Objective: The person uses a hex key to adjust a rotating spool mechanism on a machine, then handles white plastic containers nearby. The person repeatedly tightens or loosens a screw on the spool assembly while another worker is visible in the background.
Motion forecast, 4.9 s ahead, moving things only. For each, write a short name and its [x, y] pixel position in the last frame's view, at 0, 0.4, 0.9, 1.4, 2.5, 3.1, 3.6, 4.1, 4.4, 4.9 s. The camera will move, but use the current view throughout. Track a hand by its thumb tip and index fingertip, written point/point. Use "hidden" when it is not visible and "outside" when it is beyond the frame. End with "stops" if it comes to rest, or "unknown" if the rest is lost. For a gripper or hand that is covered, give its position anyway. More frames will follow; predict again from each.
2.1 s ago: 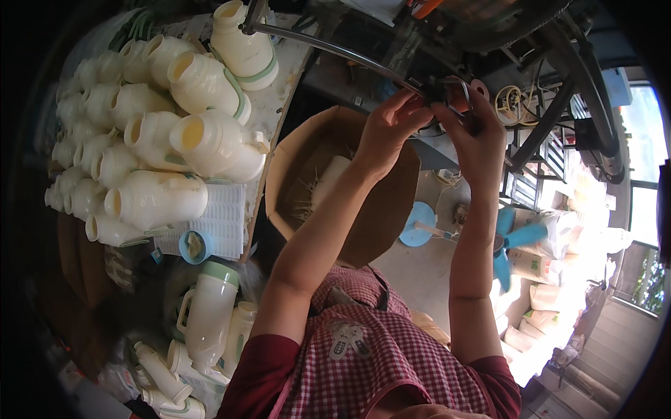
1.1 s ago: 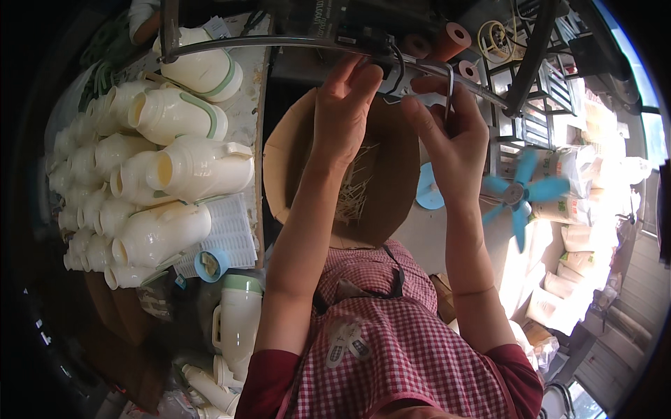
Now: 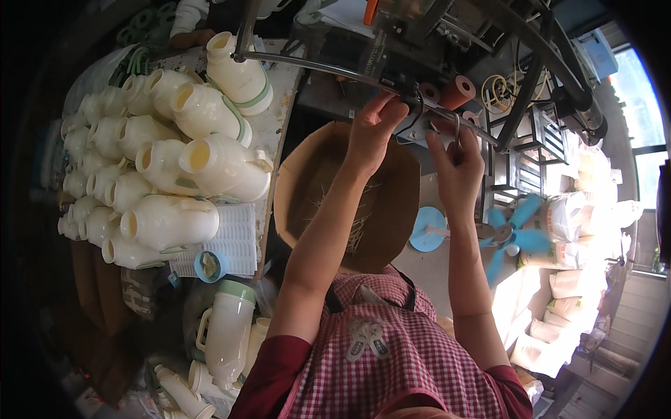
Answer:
silver L-shaped hex key: [457, 128] [433, 86] [430, 83] [431, 82] [431, 82] [431, 82] [430, 82] stops
right hand: [429, 136]/[438, 125] [410, 98]/[417, 83] [409, 92]/[413, 80] [407, 92]/[414, 84] stops

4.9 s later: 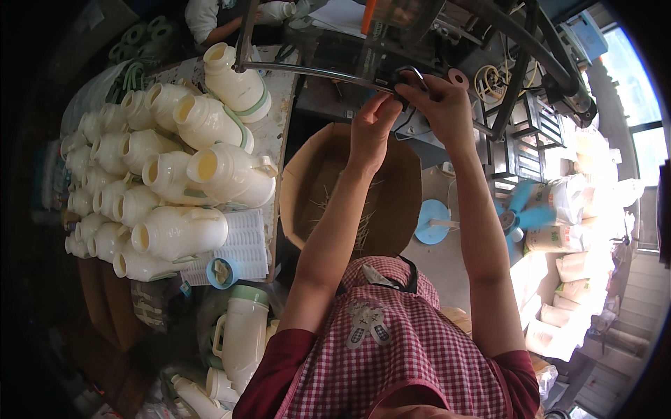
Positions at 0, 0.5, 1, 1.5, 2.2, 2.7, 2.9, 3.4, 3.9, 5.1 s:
silver L-shaped hex key: [421, 80] [422, 80] [420, 80] [421, 81] [450, 79] [395, 159] [380, 148] [364, 145] [359, 148] [342, 127]
black sensor with red indicator light: [391, 82] [391, 82] [388, 82] [390, 82] [390, 85] [375, 84] [369, 81] [369, 80] [373, 82] [370, 77]
left hand: [397, 104]/[395, 88] [398, 104]/[396, 87] [397, 104]/[395, 86] [397, 104]/[394, 86] [395, 105]/[393, 88] [380, 102]/[377, 85] stops
right hand: [401, 90]/[407, 80] [402, 90]/[406, 79] [402, 91]/[407, 80] [401, 89]/[406, 77] [442, 88]/[432, 83] [402, 147]/[397, 139] [393, 136]/[381, 132] [385, 130]/[369, 123] [385, 129]/[368, 120] [372, 122]/[355, 112]

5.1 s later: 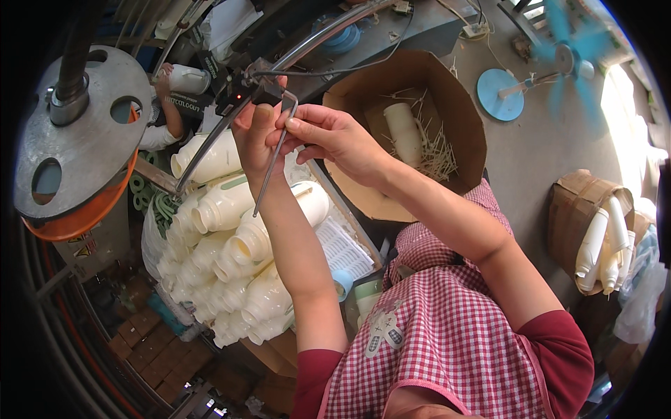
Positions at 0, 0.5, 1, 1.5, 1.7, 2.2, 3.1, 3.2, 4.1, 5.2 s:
silver L-shaped hex key: [275, 155] [265, 153] [261, 153] [269, 152] [271, 152] [270, 157] [275, 153] [276, 152] [257, 145] [262, 140]
black sensor with red indicator light: [241, 91] [245, 89] [244, 87] [251, 89] [255, 88] [256, 87] [263, 80] [262, 80] [254, 89] [268, 83]
left hand: [263, 110]/[261, 73] [264, 101]/[265, 69] [265, 101]/[263, 70] [278, 102]/[269, 73] [284, 102]/[270, 73] [290, 106]/[266, 56] [294, 100]/[280, 58] [294, 101]/[277, 58] [284, 109]/[271, 53] [275, 154]/[275, 117]
right hand: [292, 120]/[276, 124] [286, 124]/[275, 126] [284, 127]/[272, 129] [288, 123]/[279, 125] [291, 120]/[281, 124] [293, 118]/[286, 124] [298, 114]/[289, 119] [298, 115]/[290, 120] [285, 124]/[280, 122] [287, 121]/[287, 124]

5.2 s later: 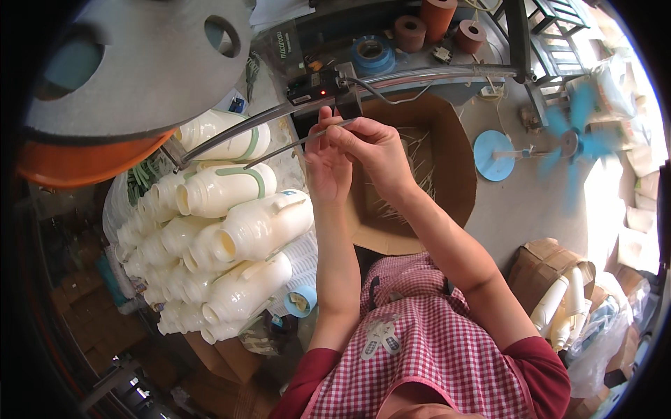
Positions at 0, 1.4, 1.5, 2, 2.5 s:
silver L-shaped hex key: [299, 142] [342, 117] [336, 114] [342, 98] [312, 117]
black sensor with red indicator light: [322, 87] [337, 78] [337, 78] [351, 66] [363, 46]
left hand: [303, 160]/[315, 123] [312, 125]/[329, 112] [312, 119]/[330, 108] [321, 95]/[341, 88] [339, 108]/[336, 100]
right hand: [332, 133]/[328, 135] [365, 108]/[353, 59] [365, 107]/[352, 58] [371, 97]/[361, 52] [384, 80]/[373, 33]

